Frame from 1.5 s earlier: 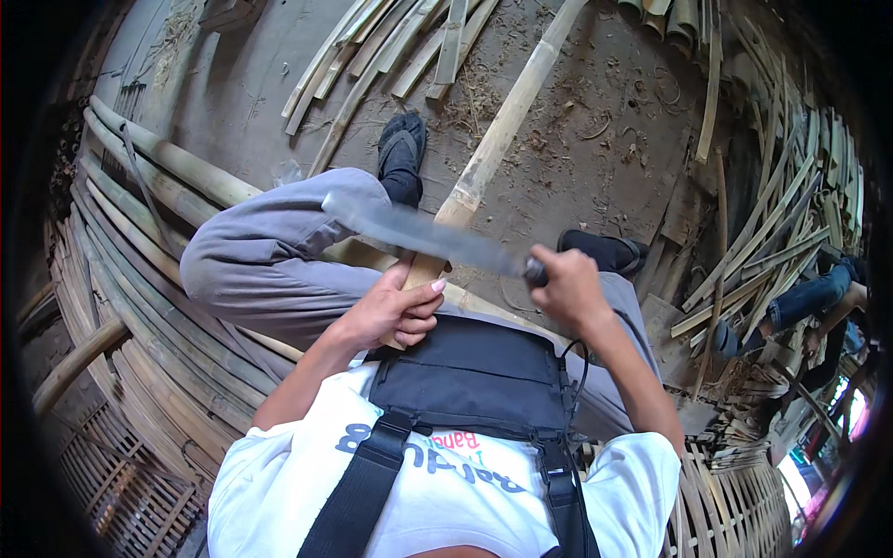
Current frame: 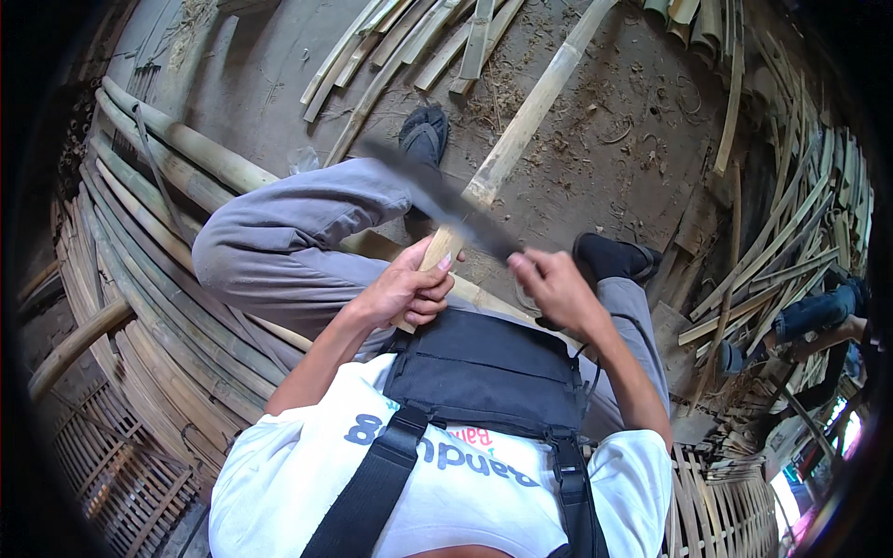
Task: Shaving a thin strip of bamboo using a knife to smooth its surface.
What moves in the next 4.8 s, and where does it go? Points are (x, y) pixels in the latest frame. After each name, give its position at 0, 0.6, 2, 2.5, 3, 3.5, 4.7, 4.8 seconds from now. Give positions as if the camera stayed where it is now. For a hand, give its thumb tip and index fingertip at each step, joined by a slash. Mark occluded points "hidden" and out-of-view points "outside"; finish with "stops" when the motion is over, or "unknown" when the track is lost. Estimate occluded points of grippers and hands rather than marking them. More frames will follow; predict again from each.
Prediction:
large steel knife with dark handle: (453, 206) (485, 165) (490, 153) (481, 156) (443, 197) (489, 165) (464, 175) (465, 165)
left hand: (452, 262)/(463, 261) (456, 275)/(463, 265) (453, 278)/(457, 261) (451, 280)/(454, 259) (455, 279)/(456, 258) (441, 275)/(455, 269) (455, 270)/(458, 258) (454, 271)/(457, 259)
right hand: (514, 258)/(526, 277) (525, 226)/(537, 254) (529, 210)/(537, 249) (525, 202)/(536, 242) (505, 228)/(521, 256) (536, 214)/(540, 251) (517, 229)/(527, 265) (513, 224)/(526, 257)

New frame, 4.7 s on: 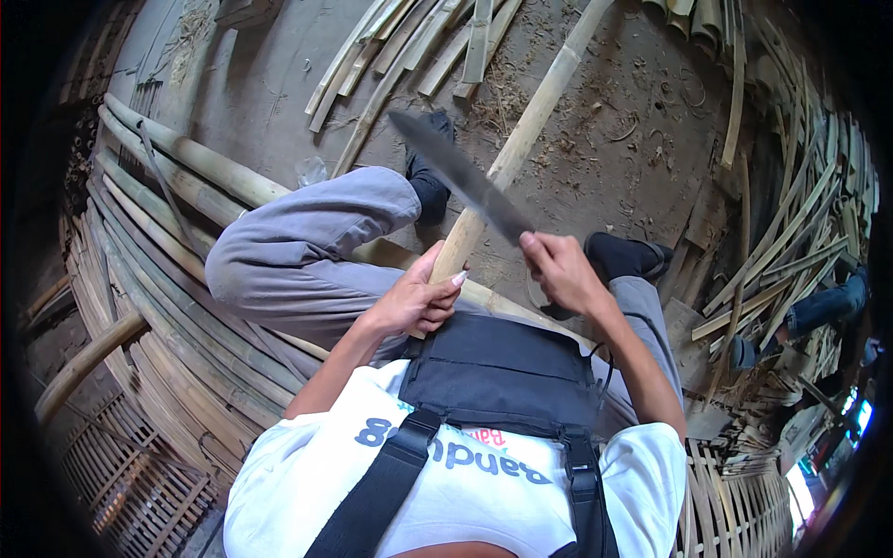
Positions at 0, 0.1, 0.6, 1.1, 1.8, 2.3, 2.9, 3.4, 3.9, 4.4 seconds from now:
large steel knife with dark handle: (470, 181) (471, 172) (472, 161) (475, 161) (470, 158) (467, 157) (471, 139) (449, 168) (465, 164) (443, 196)
long pale bamboo strip: (518, 145) (514, 145) (515, 143) (514, 144) (516, 141) (515, 133) (518, 126) (509, 141) stops
left hand: (466, 278)/(468, 265) (465, 278)/(467, 265) (464, 282)/(463, 264) (463, 282)/(467, 263) (466, 278)/(462, 259) (459, 284)/(456, 261) (458, 282)/(449, 247) (460, 282)/(455, 251) (460, 287)/(462, 267) (463, 279)/(464, 263)
right hand: (526, 234)/(537, 268) (522, 229)/(536, 261) (525, 213)/(541, 249) (525, 212)/(539, 249) (523, 210)/(540, 246) (522, 208)/(542, 245) (522, 193)/(540, 233) (505, 215)/(527, 247) (521, 208)/(539, 247) (504, 232)/(520, 256)

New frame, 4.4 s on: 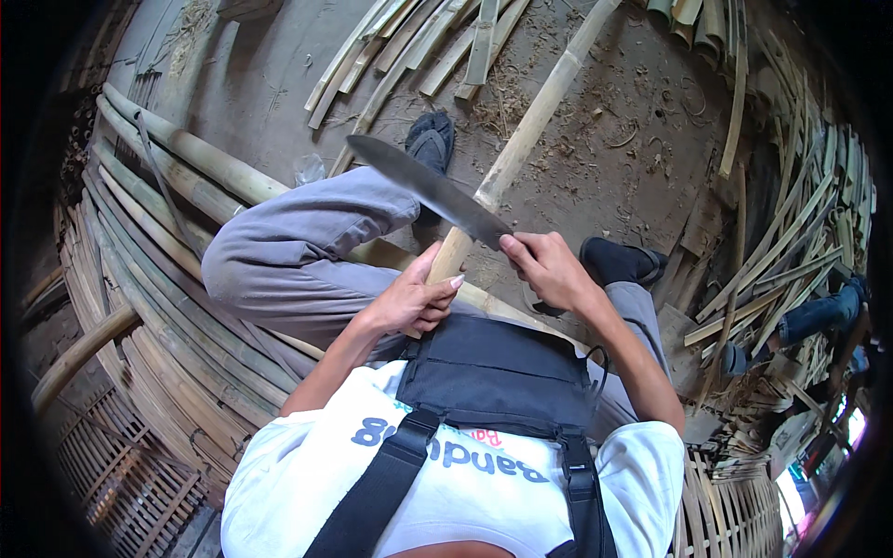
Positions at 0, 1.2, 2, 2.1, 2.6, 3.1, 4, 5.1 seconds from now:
large steel knife with dark handle: (445, 198) (444, 217) (458, 195) (453, 199) (451, 208) (485, 198) (502, 169) (474, 172)
left hand: (463, 282)/(463, 266) (467, 280)/(449, 278) (475, 278)/(478, 264) (471, 279)/(474, 265) (472, 280)/(472, 265) (476, 277)/(483, 263) (478, 280)/(483, 264) (470, 286)/(473, 270)
right hand: (505, 236)/(519, 261) (501, 270)/(532, 265) (525, 242)/(555, 249) (514, 251)/(548, 252) (511, 259)/(542, 264) (533, 270)/(547, 257) (545, 231)/(550, 262) (525, 222)/(537, 256)

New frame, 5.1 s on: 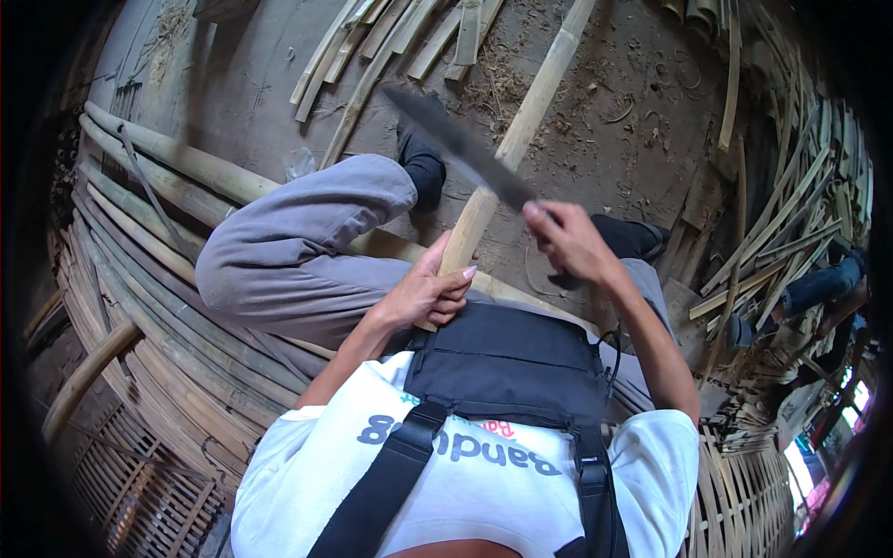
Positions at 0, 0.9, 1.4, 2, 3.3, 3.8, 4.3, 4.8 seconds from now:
large steel knife with dark handle: (474, 155) (477, 149) (470, 150) (477, 138) (485, 132) (472, 159) (476, 160) (481, 157)

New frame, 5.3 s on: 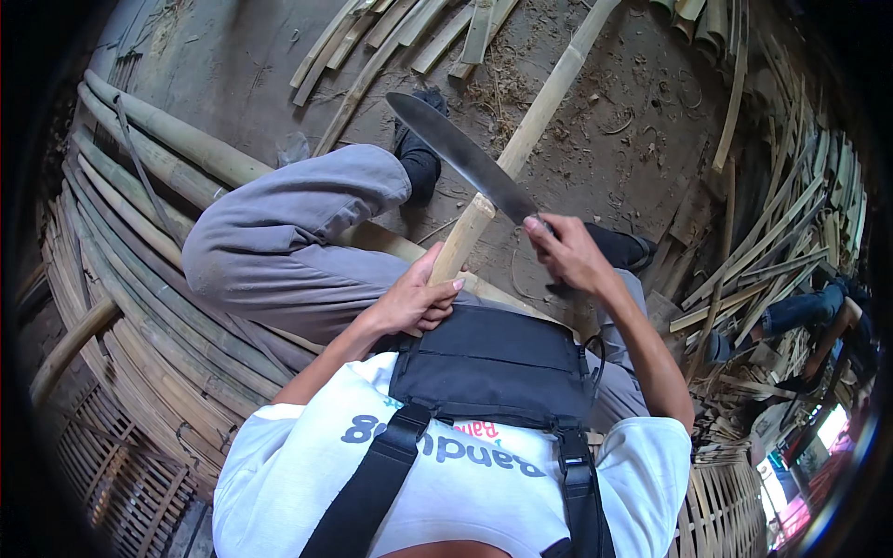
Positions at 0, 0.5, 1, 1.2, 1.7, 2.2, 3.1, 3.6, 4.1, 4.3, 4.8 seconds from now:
large steel knife with dark handle: (474, 163) (473, 165) (473, 161) (469, 164) (469, 163) (432, 226) (478, 159) (479, 155) (446, 194) (476, 168) (475, 160)
long pale bamboo strip: (522, 141) (522, 145) (522, 145) (519, 146) (519, 147) (505, 163) (513, 151) stops
right hand: (531, 213)/(544, 246) (532, 214)/(547, 243) (533, 210)/(547, 242) (528, 217)/(542, 247) (525, 215)/(539, 246) (498, 249)/(513, 265) (528, 216)/(537, 251) (528, 213)/(535, 252) (510, 242)/(526, 263) (526, 224)/(534, 256) (528, 221)/(537, 254)

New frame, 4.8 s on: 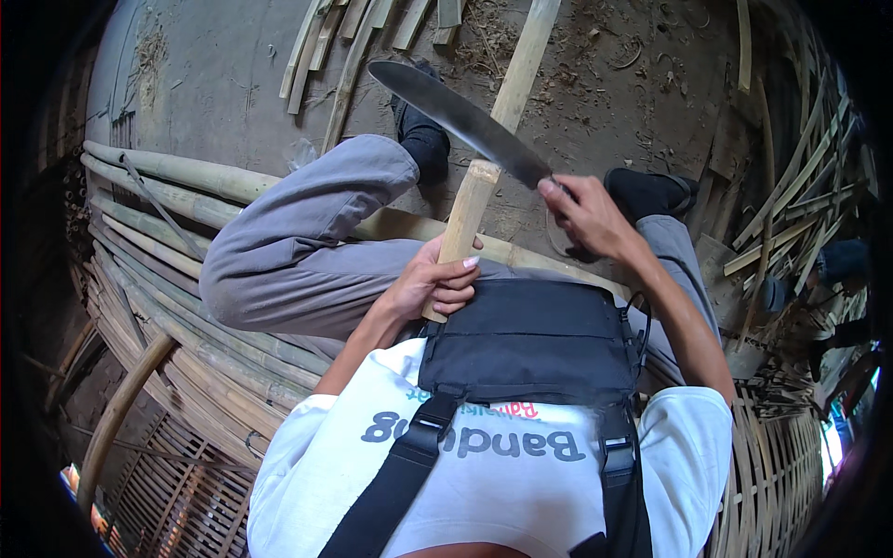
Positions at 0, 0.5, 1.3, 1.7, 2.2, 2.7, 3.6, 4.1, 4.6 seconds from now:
large steel knife with dark handle: (472, 126) (449, 170) (491, 116) (486, 132) (503, 108) (453, 189) (452, 187) (452, 180) (487, 129)
left hand: (471, 260)/(482, 248) (471, 258)/(482, 248) (474, 256)/(488, 247) (476, 260)/(488, 253) (480, 258)/(491, 248) (484, 263)/(486, 238) (490, 254)/(483, 250) stops
right hand: (542, 179)/(562, 214) (527, 202)/(547, 230) (549, 186)/(564, 221) (548, 192)/(566, 224) (555, 186)/(570, 208) (535, 241)/(568, 226) (528, 235)/(569, 223) (532, 229)/(573, 219) (550, 191)/(591, 199)

